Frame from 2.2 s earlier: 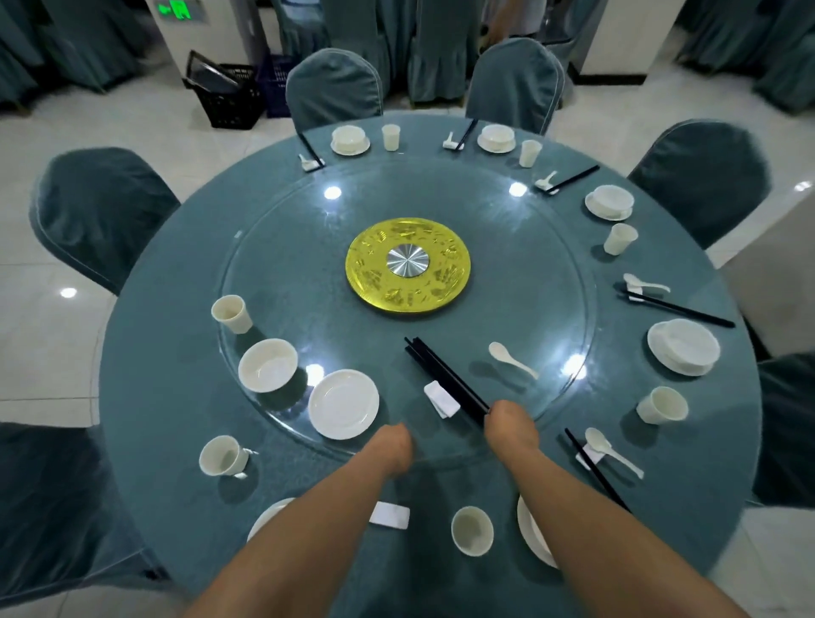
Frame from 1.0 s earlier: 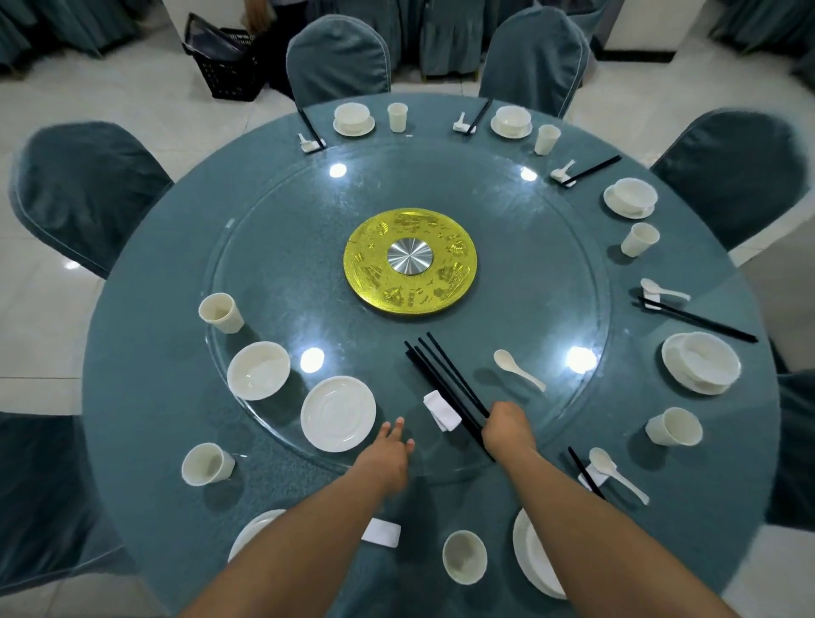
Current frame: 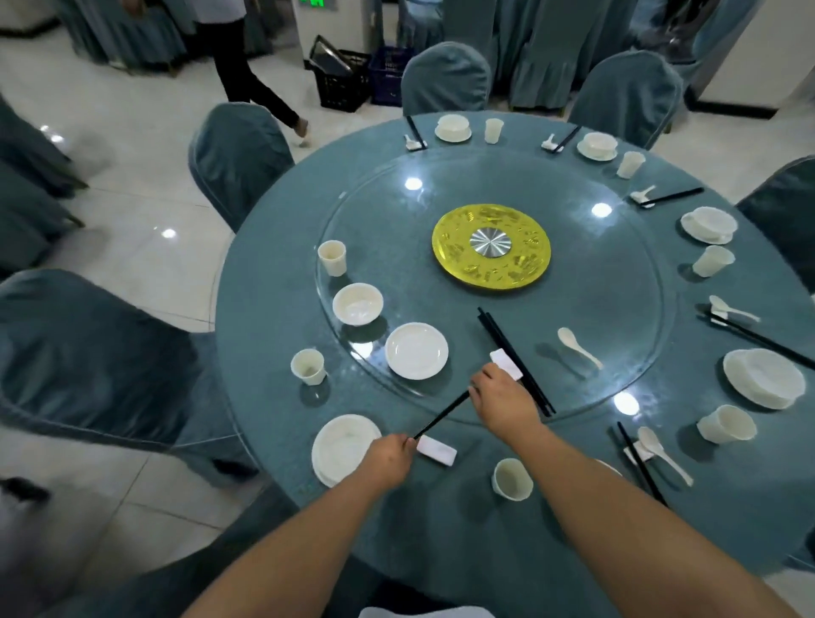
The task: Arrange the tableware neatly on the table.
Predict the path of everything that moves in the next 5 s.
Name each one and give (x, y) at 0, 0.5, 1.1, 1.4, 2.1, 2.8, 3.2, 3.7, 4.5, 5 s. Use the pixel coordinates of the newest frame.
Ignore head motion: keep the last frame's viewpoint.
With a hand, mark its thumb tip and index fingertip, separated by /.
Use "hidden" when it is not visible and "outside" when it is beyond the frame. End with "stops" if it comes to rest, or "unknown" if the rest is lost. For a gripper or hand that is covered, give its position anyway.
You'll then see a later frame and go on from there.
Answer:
pair of black chopsticks: (443, 413) (402, 471) (405, 479) (405, 482) hidden hidden (405, 486) stops
white ceramic spoon: (577, 347) (577, 347) (577, 347) (577, 347) (577, 347) (576, 344) (571, 349) (571, 351) (563, 333) (478, 371)
left hand: (411, 438)/(407, 449) (389, 494)/(385, 494) (391, 502)/(385, 492) (395, 503)/(387, 490) (452, 416)/(447, 405) (508, 340)/(506, 342) (506, 334)/(508, 336) (503, 337)/(506, 336) (491, 338)/(493, 341) (434, 387)/(437, 385)
right hand: (472, 383)/(476, 383) (460, 405)/(467, 414) (474, 414)/(478, 424) (481, 416)/(485, 424) (529, 400)/(537, 418) (591, 350)/(592, 355) (585, 354)/(586, 355) (590, 357)/(588, 362) (574, 345)/(575, 353) (482, 397)/(484, 400)

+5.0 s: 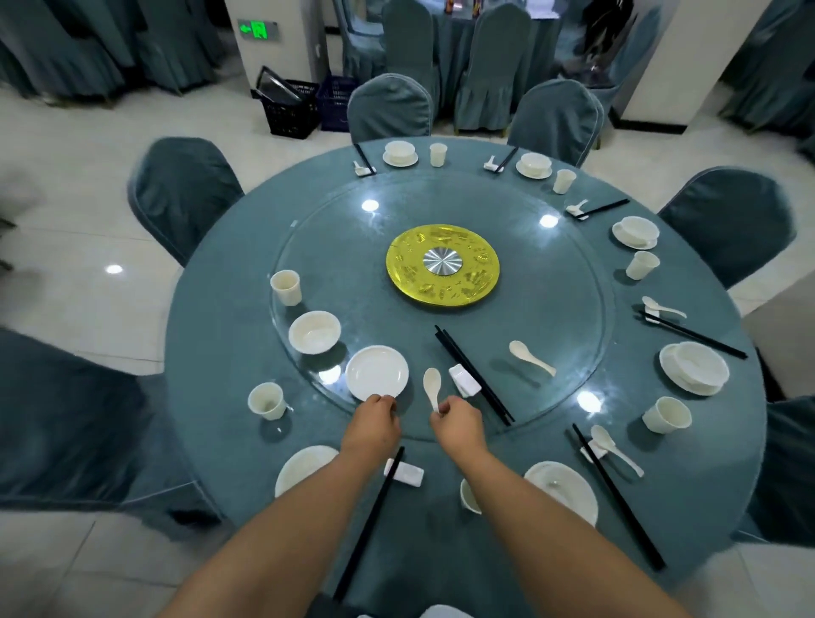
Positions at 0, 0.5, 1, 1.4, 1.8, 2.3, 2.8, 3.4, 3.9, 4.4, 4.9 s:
white ceramic spoon: (433, 390) (410, 477) (408, 481) (402, 474) (407, 483) stops
left hand: (390, 411)/(393, 408) (358, 475)/(365, 464) (345, 492)/(352, 484) (342, 505)/(348, 495) (322, 599)/(323, 601) outside outside outside outside outside outside
right hand: (437, 416)/(439, 419) (404, 498)/(406, 503) (398, 506)/(403, 511) (400, 505)/(399, 516) (398, 577)/(391, 598) outside outside outside outside outside outside

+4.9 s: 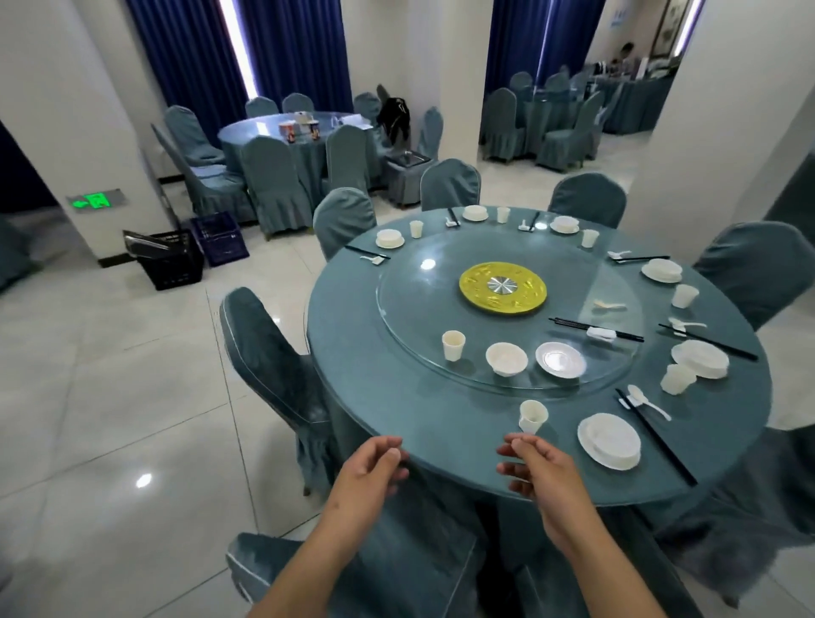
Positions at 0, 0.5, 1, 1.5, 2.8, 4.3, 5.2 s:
white cup: (453, 343) (453, 343) (453, 343) (453, 343) (449, 338) (427, 339) (392, 359)
left hand: (393, 455)/(405, 446) (265, 415)/(276, 409) (222, 384)/(235, 379) (201, 313)/(208, 312) (433, 331)/(454, 321) (416, 335)/(438, 327) (411, 333)/(416, 329)
right hand: (516, 446)/(504, 443) (374, 437)/(369, 432) (313, 404)/(308, 400) (266, 336)/(262, 334) (434, 332)/(430, 328) (436, 351)/(428, 348) (419, 366)/(411, 363)

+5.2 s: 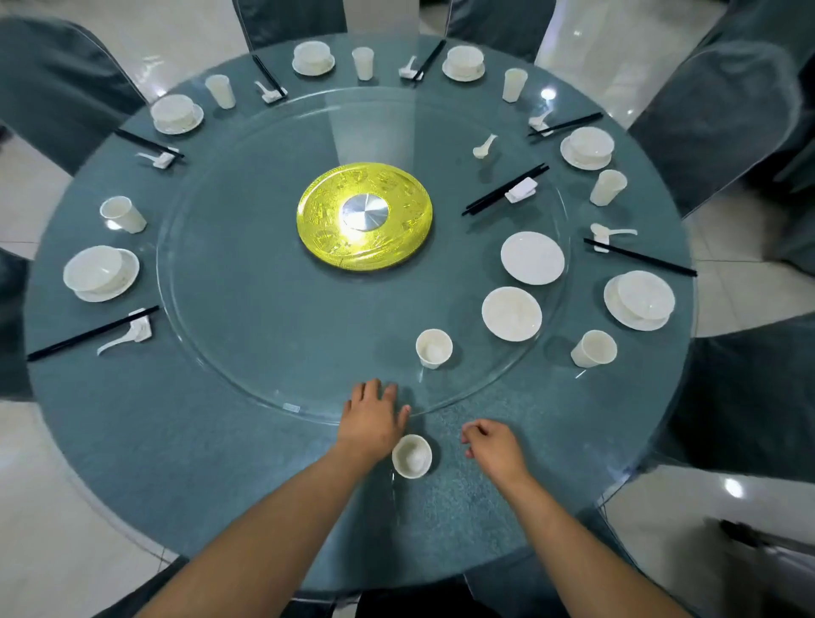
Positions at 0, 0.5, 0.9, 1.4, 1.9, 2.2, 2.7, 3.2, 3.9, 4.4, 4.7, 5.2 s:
small white plate: (532, 257) (532, 257) (532, 257) (532, 257) (443, 352) (426, 354) (420, 358) (417, 360) (421, 349) (463, 350) (528, 401) (525, 439)
left hand: (407, 405)/(392, 385) (386, 402)/(370, 361) (335, 403)/(333, 361) (367, 314)/(368, 291) (366, 336)/(369, 295) (349, 340)/(356, 298) (342, 344)/(351, 302) (342, 342)/(352, 302) (347, 341)/(356, 300) (380, 321)/(382, 311) (465, 352)/(467, 347) (489, 427)/(490, 420)
right hand: (469, 431)/(460, 441) (478, 365)/(476, 373) (478, 359)/(476, 362) (471, 351)/(468, 355) (442, 380)/(440, 376) (441, 408)/(430, 399) (431, 399)/(425, 397) (424, 392)/(421, 392) (416, 374)/(421, 377) (468, 391)/(467, 393) (530, 442)/(527, 443) (515, 482)/(511, 478)

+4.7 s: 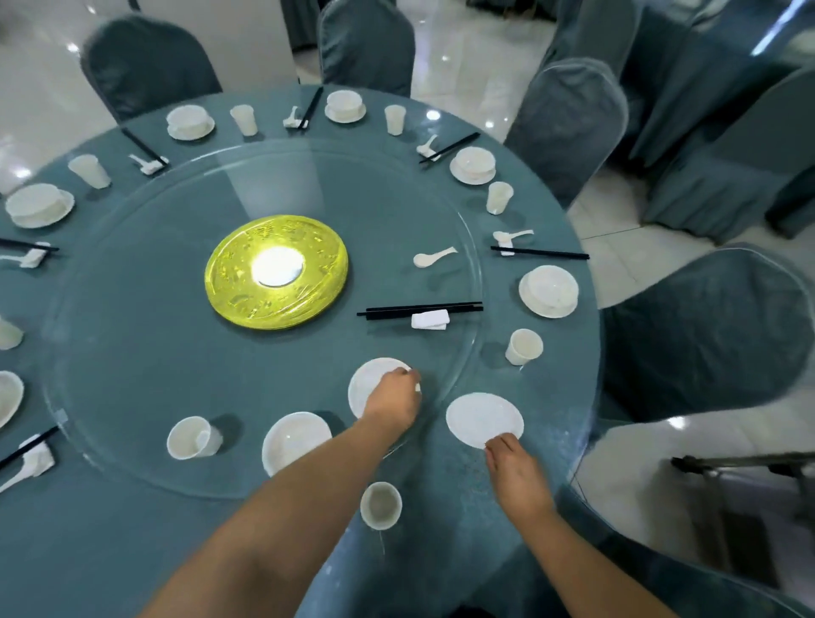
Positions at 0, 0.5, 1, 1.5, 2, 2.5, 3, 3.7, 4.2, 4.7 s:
small white plate: (484, 419) (492, 456) stops
white bowl: (297, 443) (297, 443) (297, 443) (314, 439) (329, 396) (454, 416) (489, 458) stops
white chopstick rest: (430, 319) (430, 319) (430, 319) (430, 319) (430, 319) (430, 319) (430, 319) (430, 319) (430, 319) (385, 383)
left hand: (414, 389)/(415, 382) (455, 455)/(455, 447) (377, 437)/(369, 406) (340, 451)/(300, 407) (352, 423)/(326, 359) (464, 428)/(440, 377) (441, 446)/(445, 439) (419, 445)/(417, 437) (390, 462)/(391, 460) (373, 457)/(372, 421)
right hand: (496, 459)/(494, 460) (493, 502)/(488, 498) (454, 457)/(453, 459) (404, 438)/(408, 439) (374, 413)/(373, 430) (484, 428)/(480, 432) (517, 473)/(513, 477) (537, 465)/(530, 470) (503, 441)/(501, 439) (392, 392)/(394, 379)

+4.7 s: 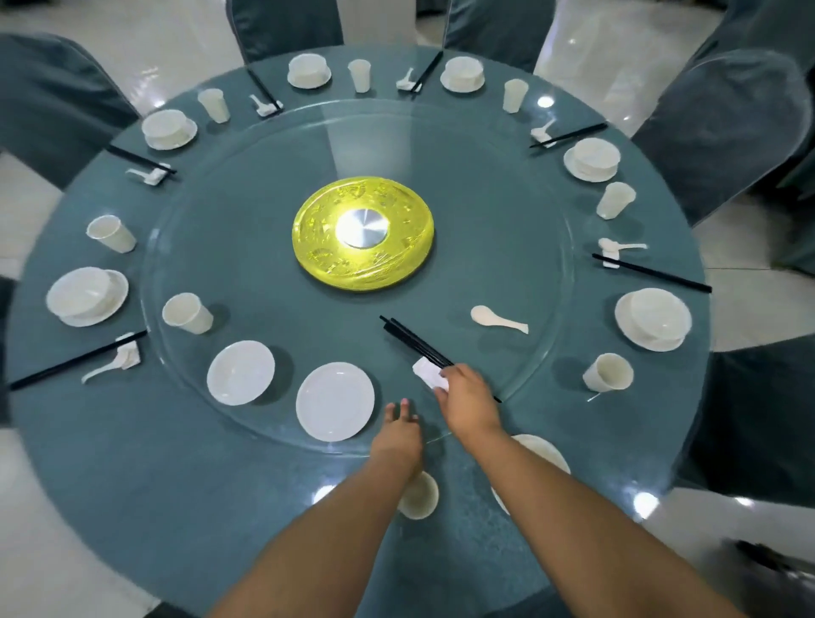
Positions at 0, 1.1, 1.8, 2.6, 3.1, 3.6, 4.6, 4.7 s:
white chopstick rest: (432, 373) (540, 406) (556, 410) stops
white cup: (609, 373) (609, 373) (609, 373) (607, 373) (612, 349) (624, 338) (610, 340) (610, 340)
left hand: (406, 445)/(411, 408) (465, 379)/(465, 377) (468, 391)/(478, 366) (464, 390)/(473, 367) (453, 393)/(471, 369) (463, 397)/(476, 367) (401, 421)/(401, 386) (398, 421)/(403, 388)
right hand: (439, 384)/(443, 372) (554, 419)/(548, 402) (552, 413)/(577, 407) (584, 384)/(613, 362) (594, 361)/(616, 343) (598, 352)/(624, 336) (473, 398)/(468, 391) (472, 402)/(468, 393)

